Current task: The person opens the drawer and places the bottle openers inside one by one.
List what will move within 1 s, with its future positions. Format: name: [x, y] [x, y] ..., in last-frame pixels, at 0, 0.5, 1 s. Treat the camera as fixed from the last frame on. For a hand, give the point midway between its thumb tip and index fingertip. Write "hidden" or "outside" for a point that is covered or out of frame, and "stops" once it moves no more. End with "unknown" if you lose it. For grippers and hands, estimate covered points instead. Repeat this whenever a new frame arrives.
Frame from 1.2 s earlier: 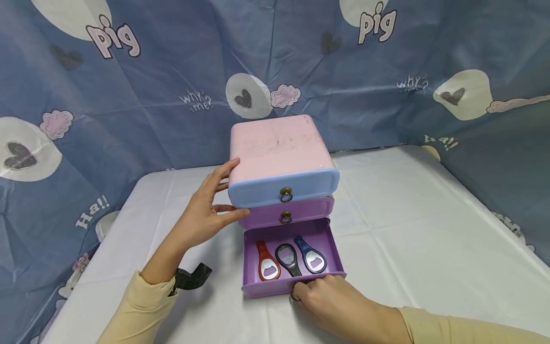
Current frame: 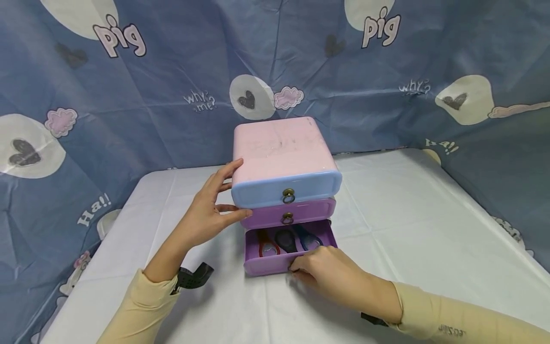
purple plastic drawer with ring pull: [289, 249] [287, 241] [284, 236]
right hand: [289, 276] [287, 263] [288, 249]

